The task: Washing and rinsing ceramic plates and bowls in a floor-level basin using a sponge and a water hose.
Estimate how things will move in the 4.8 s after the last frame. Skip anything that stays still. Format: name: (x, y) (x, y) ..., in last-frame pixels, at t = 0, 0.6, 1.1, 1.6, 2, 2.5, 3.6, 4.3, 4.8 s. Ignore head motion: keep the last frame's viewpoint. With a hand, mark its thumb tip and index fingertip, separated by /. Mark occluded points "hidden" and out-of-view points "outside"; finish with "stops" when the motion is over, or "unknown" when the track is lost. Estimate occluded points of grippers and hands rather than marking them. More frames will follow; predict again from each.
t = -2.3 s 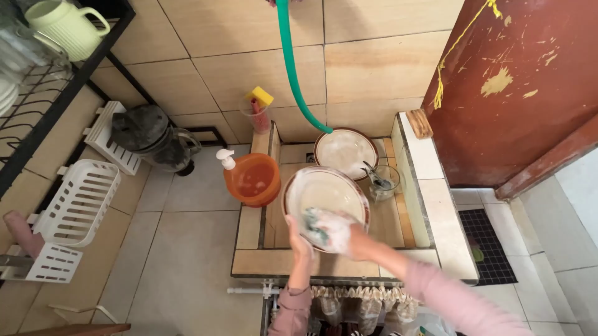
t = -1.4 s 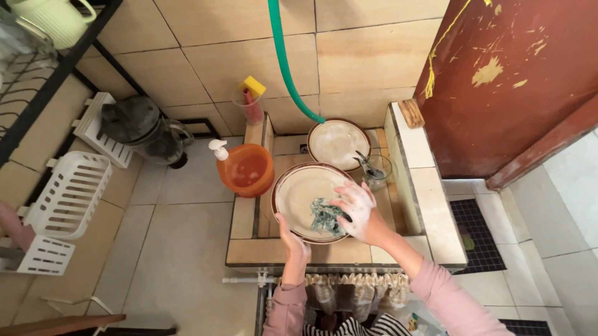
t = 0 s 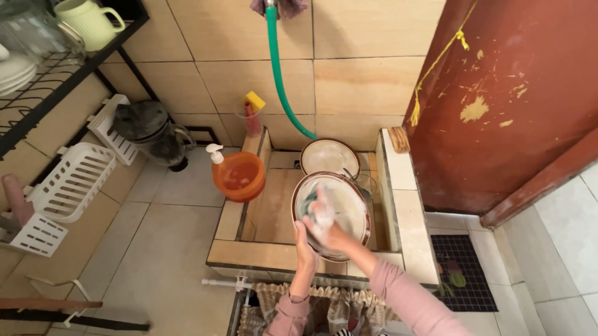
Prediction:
cream plate with brown rim: (331, 215) (326, 208) (324, 214) (316, 210) (293, 204) (292, 205) (299, 209) (318, 213) (315, 212)
green scouring sponge: (311, 204) (293, 197) (304, 193) (301, 183) (309, 195) (308, 203) (314, 195) (285, 197) (290, 194)
left hand: (296, 216)/(296, 211) (284, 208)/(289, 205) (286, 213)/(293, 209) (279, 213)/(284, 210) (257, 207)/(279, 199) (251, 206)/(269, 201) (260, 209)/(279, 202) (273, 204)/(292, 202) (271, 201)/(289, 203)
right hand: (302, 218)/(310, 194) (297, 214)/(295, 190) (298, 205)/(305, 185) (292, 202)/(291, 200) (310, 208)/(306, 189) (290, 198)/(294, 183) (312, 208)/(313, 192) (283, 217)/(282, 198) (294, 206)/(297, 188)

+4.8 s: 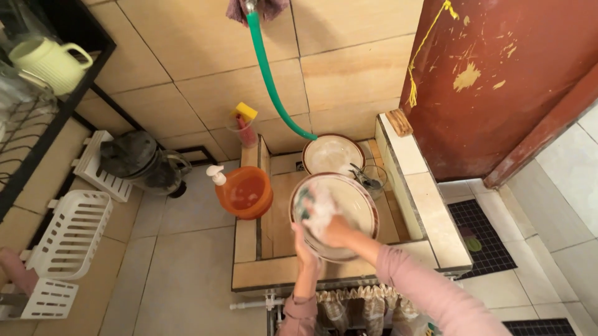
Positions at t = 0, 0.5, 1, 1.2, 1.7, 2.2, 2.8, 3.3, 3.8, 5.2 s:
cream plate with brown rim: (334, 217) (336, 221) (337, 218) (317, 212) (324, 185) (329, 189) (323, 186) (300, 195) (298, 198) (323, 197)
green scouring sponge: (305, 203) (313, 204) (314, 200) (304, 236) (354, 191) (383, 173) (312, 188) (325, 194) (317, 193) (354, 232)
left hand: (288, 216)/(304, 212) (297, 231)/(309, 221) (292, 225)/(307, 220) (272, 218)/(296, 211) (299, 183)/(297, 169) (281, 189)/(286, 182) (298, 201)/(295, 197) (268, 203)/(269, 196) (265, 203)/(268, 196) (290, 217)/(299, 217)
right hand: (311, 215)/(310, 196) (313, 226)/(316, 233) (306, 222)/(302, 212) (313, 264)/(307, 241) (333, 208)/(344, 185) (375, 165)/(373, 161) (310, 200)/(309, 189) (321, 196)/(321, 187) (302, 206)/(306, 202) (339, 204)/(335, 202)

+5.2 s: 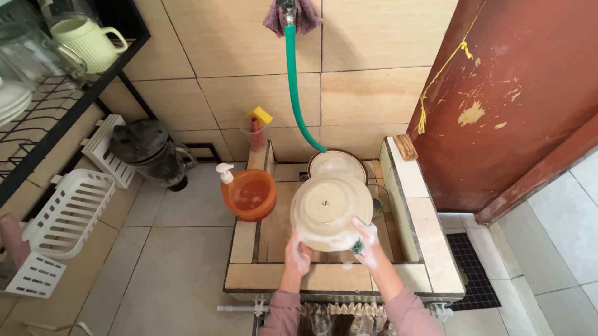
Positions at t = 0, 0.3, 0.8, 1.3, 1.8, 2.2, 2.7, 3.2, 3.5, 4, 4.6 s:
cream plate with brown rim: (331, 209) (338, 210) (324, 221) (314, 222) (316, 211) (302, 204) (323, 218) (310, 203) (312, 206) (321, 210) (330, 200)
green scouring sponge: (359, 246) (367, 246) (362, 246) (358, 216) (297, 202) (339, 196) (321, 171) (310, 196) (331, 181) (363, 236) (370, 233)
left hand: (294, 224)/(302, 226) (285, 226)/(301, 222) (282, 228)/(292, 225) (275, 228)/(280, 227) (291, 213)/(289, 214) (271, 206)/(268, 204) (290, 215)/(286, 212) (288, 212)/(285, 208) (282, 203)/(278, 200) (279, 203)/(282, 199) (282, 218)/(304, 200)
right hand: (347, 217)/(342, 215) (361, 219)/(353, 209) (353, 224)/(356, 232) (351, 219)/(361, 212) (296, 221)/(291, 211) (339, 201)/(341, 197) (319, 180)/(319, 170) (302, 213)/(306, 192) (333, 190)/(331, 182) (350, 222)/(350, 206) (373, 206)/(357, 196)

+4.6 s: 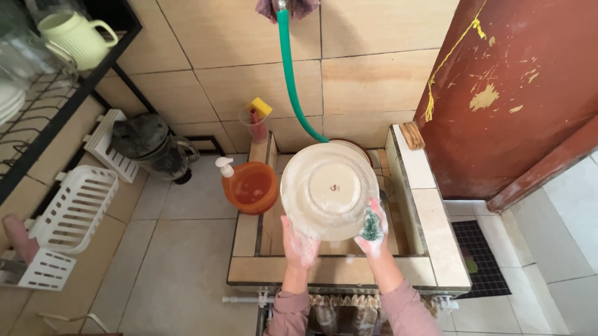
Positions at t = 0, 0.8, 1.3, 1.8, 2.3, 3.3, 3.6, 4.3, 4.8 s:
cream plate with brown rim: (329, 191) (323, 202) (315, 206) (315, 202) (332, 211) (316, 205) (337, 219) (335, 197) (318, 214)
green scouring sponge: (371, 225) (360, 188) (339, 199) (325, 216) (326, 164) (317, 201) (321, 165) (375, 236) (322, 243)
left hand: (279, 211)/(302, 193) (287, 213)/(286, 207) (286, 211)/(284, 204) (287, 207)/(287, 200) (295, 223)/(295, 215) (292, 211)/(290, 204) (303, 214)/(303, 206) (296, 214)/(291, 211) (288, 209)/(294, 211)
right hand: (373, 198)/(357, 186) (358, 186)/(372, 179) (338, 208)/(341, 195) (328, 231)/(322, 209) (322, 172)/(319, 163) (306, 213)/(309, 195) (326, 174)/(326, 169) (351, 204)/(356, 195) (323, 246)/(317, 236)

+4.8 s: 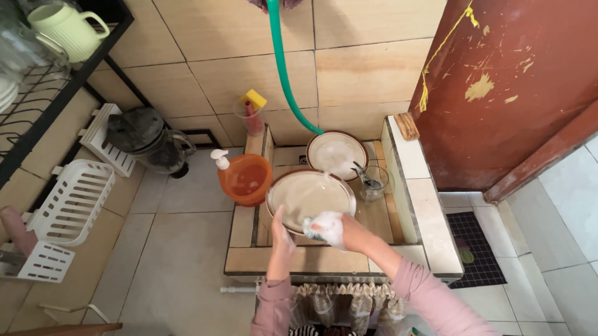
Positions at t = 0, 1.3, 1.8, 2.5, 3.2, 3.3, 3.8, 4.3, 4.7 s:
cream plate with brown rim: (311, 203) (320, 208) (323, 210) (322, 209) (299, 210) (309, 212) (316, 216) (311, 217) (309, 208)
green scouring sponge: (315, 231) (299, 209) (324, 188) (293, 203) (315, 217) (323, 193) (320, 197) (325, 207) (300, 230)
left hand: (281, 197)/(288, 200) (284, 218)/(294, 213) (286, 220)/(293, 213) (275, 216)/(284, 207) (261, 217)/(277, 205) (269, 219)/(285, 207) (273, 221)/(290, 211) (268, 224)/(282, 214) (262, 219)/(276, 204)
right hand: (316, 234)/(311, 224) (291, 214)/(296, 199) (311, 204)/(318, 182) (292, 226)/(293, 202) (318, 228)/(317, 214) (323, 209)/(326, 193) (319, 214)/(321, 194) (318, 221)/(318, 201) (308, 244)/(310, 230)

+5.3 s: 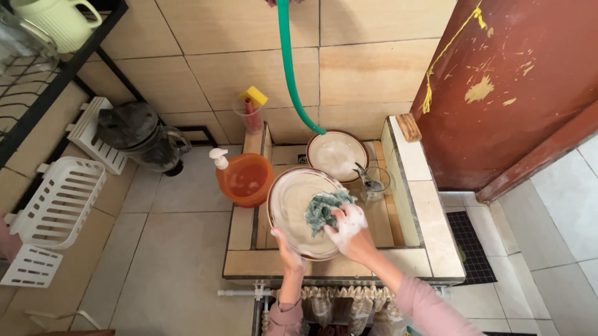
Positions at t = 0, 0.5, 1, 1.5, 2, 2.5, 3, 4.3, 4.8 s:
cream plate with brown rim: (310, 213) (315, 216) (315, 209) (312, 209) (308, 212) (311, 208) (312, 210) (336, 219) (336, 214)
green scouring sponge: (326, 210) (320, 225) (321, 227) (321, 220) (315, 221) (317, 224) (318, 225) (303, 205) (308, 196)
left hand: (272, 231)/(277, 218) (276, 231)/(283, 217) (272, 224)/(287, 208) (269, 220)/(285, 208) (266, 219)/(280, 206) (270, 213)/(278, 205) (270, 214)/(282, 202) (294, 209)/(298, 205) (295, 207)/(306, 201)
right hand: (326, 226)/(332, 213) (336, 223)/(327, 221) (323, 247)/(321, 221) (325, 243)/(318, 221) (326, 217)/(325, 207) (319, 230)/(318, 213) (328, 222)/(324, 211) (315, 239)/(310, 220) (313, 228)/(312, 223)

